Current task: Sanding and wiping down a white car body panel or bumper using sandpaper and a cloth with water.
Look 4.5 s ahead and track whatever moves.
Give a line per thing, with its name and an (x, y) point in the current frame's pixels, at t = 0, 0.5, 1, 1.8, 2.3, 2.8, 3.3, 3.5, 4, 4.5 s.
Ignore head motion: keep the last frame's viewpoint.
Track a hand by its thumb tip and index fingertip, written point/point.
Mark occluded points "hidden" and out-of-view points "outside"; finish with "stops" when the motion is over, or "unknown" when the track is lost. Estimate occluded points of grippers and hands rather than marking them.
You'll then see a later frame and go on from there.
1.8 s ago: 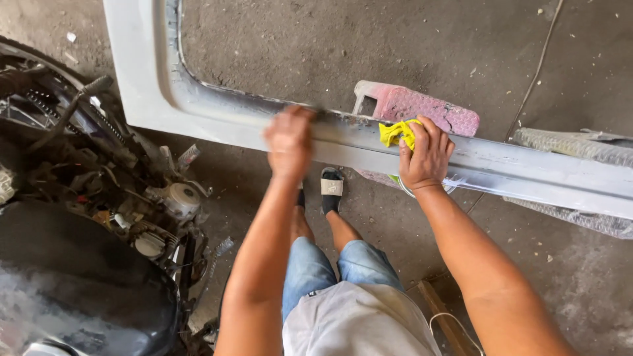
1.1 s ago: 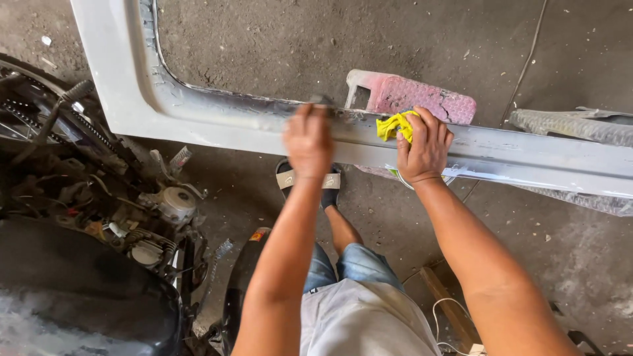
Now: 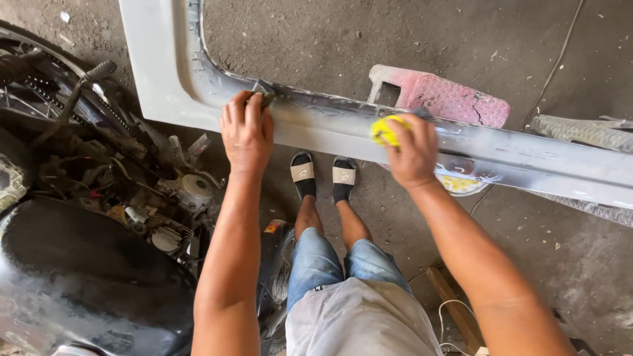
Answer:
dark sandpaper block: (263, 94) (234, 125) (338, 135) (253, 118) (224, 114) (194, 107) (165, 105) (279, 130) (266, 126) (236, 122)
yellow cloth: (389, 131) (278, 116) (369, 122) (331, 120) (313, 114) (314, 114) (315, 116) (315, 114) (317, 115) (324, 124)
left hand: (265, 107)/(259, 94) (242, 131)/(227, 122) (329, 153)/(331, 140) (260, 131)/(252, 122) (233, 128)/(226, 120) (203, 119)/(194, 114) (177, 115)/(169, 111) (266, 140)/(263, 130) (260, 141)/(260, 129) (239, 135)/(231, 126)
right hand: (387, 138)/(392, 120) (270, 125)/(267, 108) (368, 133)/(376, 117) (327, 123)/(329, 108) (306, 121)/(306, 103) (305, 122)/(306, 101) (307, 122)/(308, 103) (307, 122)/(307, 102) (309, 122)/(310, 103) (317, 132)/(317, 112)

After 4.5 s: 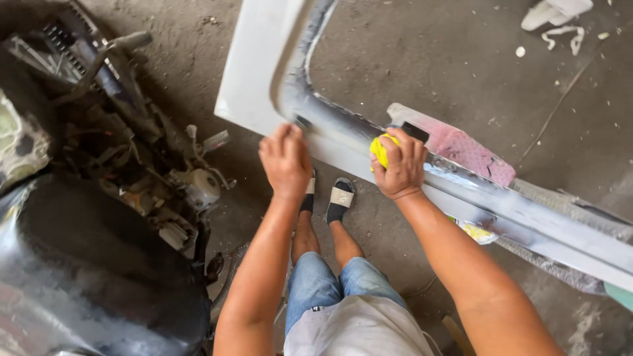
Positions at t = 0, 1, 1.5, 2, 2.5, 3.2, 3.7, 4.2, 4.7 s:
dark sandpaper block: (302, 125) (434, 185) (412, 164) (341, 113) (322, 86) (310, 86) (295, 68) (298, 86) (290, 67)
yellow cloth: (383, 149) (441, 183) (445, 183) (451, 178) (369, 127) (363, 121) (361, 120) stops
left hand: (300, 138)/(295, 127) (425, 196)/(433, 187) (407, 173)/(404, 165) (345, 124)/(339, 116) (319, 102)/(317, 86) (302, 109)/(315, 81) (292, 88)/(300, 68) (297, 104)/(301, 85) (294, 86)/(293, 71)
right hand: (372, 154)/(381, 137) (438, 194)/(451, 184) (441, 194)/(457, 187) (451, 189)/(465, 181) (368, 141)/(364, 117) (362, 135)/(360, 110) stops

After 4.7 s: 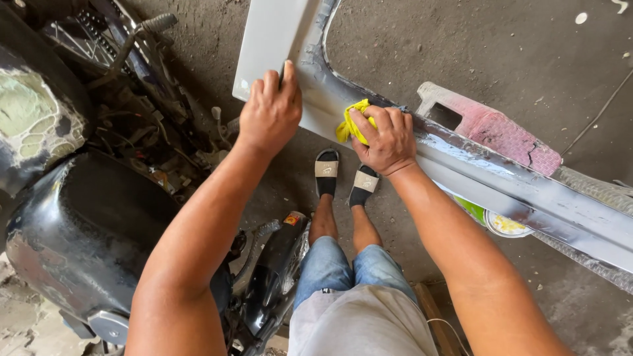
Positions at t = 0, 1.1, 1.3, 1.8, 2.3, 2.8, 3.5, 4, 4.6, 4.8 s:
dark sandpaper block: (284, 73) (285, 83) (282, 76) (285, 74) (283, 74) (284, 73) (290, 71) (290, 92) (283, 74) (285, 82)
left hand: (288, 93)/(287, 77) (291, 99)/(288, 86) (291, 93)/(286, 80) (290, 94)/(285, 81) (289, 93)/(287, 78) (289, 92)/(285, 78) (288, 98)/(287, 79) (296, 113)/(292, 95) (293, 97)/(288, 87) (294, 104)/(288, 98)

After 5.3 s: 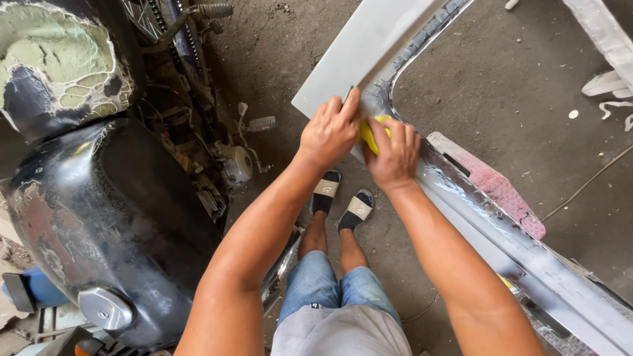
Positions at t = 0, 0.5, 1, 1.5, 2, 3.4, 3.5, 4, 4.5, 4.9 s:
dark sandpaper block: (349, 95) (347, 101) (349, 89) (341, 108) (348, 104) (351, 110) (354, 102) (358, 96) (353, 109) (353, 98)
yellow cloth: (374, 132) (375, 144) stops
left hand: (351, 122)/(350, 109) (344, 129)/(346, 112) (351, 118)/(350, 104) (346, 129)/(348, 112) (357, 120)/(356, 108) (354, 112)/(344, 112) (355, 110)/(344, 111) (360, 102)/(348, 104) (356, 112)/(346, 114) (353, 107)/(343, 110)
right hand: (362, 138)/(369, 117) (381, 163)/(378, 139) (380, 164)/(377, 139) (379, 165)/(377, 140) (381, 167)/(380, 141) stops

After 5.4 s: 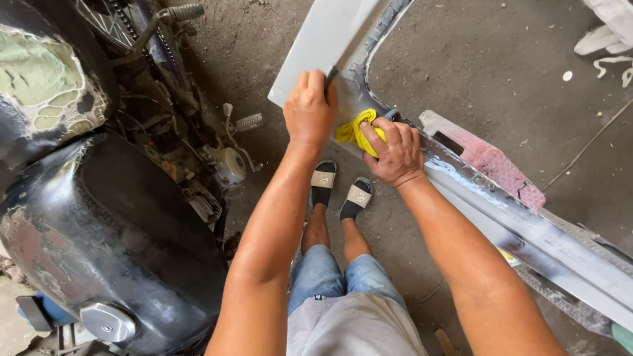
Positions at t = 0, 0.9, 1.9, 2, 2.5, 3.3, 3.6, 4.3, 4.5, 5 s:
dark sandpaper block: (330, 76) (325, 95) (322, 105) (320, 126) (321, 95) (325, 94) (308, 66) (328, 84) (328, 83) (332, 109)
left hand: (332, 82)/(320, 86) (327, 98)/(318, 103) (327, 108)/(316, 113) (326, 127)/(315, 131) (328, 95)/(314, 75) (330, 99)/(321, 87) (320, 70)/(301, 63) (319, 105)/(326, 84) (320, 111)/(326, 84) (329, 132)/(332, 103)

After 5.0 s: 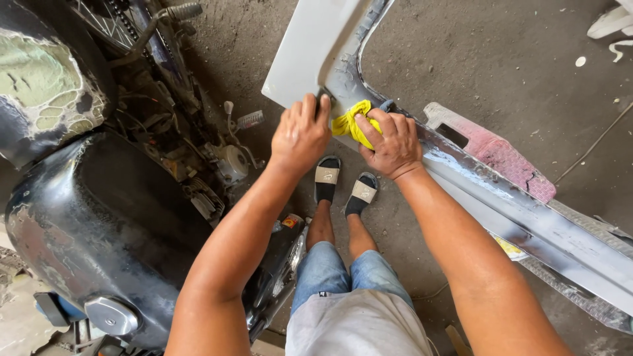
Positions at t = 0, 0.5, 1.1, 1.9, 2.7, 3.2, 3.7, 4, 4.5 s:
dark sandpaper block: (322, 100) (312, 105) (265, 70) (288, 68) (322, 97) (309, 61) (320, 7) (311, 73) (316, 65)
yellow cloth: (356, 123) (355, 124) (355, 127) (359, 128) (361, 131) (361, 137) (352, 132) (353, 129) (356, 125)
left hand: (320, 124)/(322, 94) (315, 117)/(310, 101) (278, 91)/(272, 77) (298, 91)/(294, 75) (319, 119)/(319, 97) (305, 79)/(300, 59) (317, 43)/(319, 9) (311, 94)/(312, 69) (301, 81)/(319, 62)

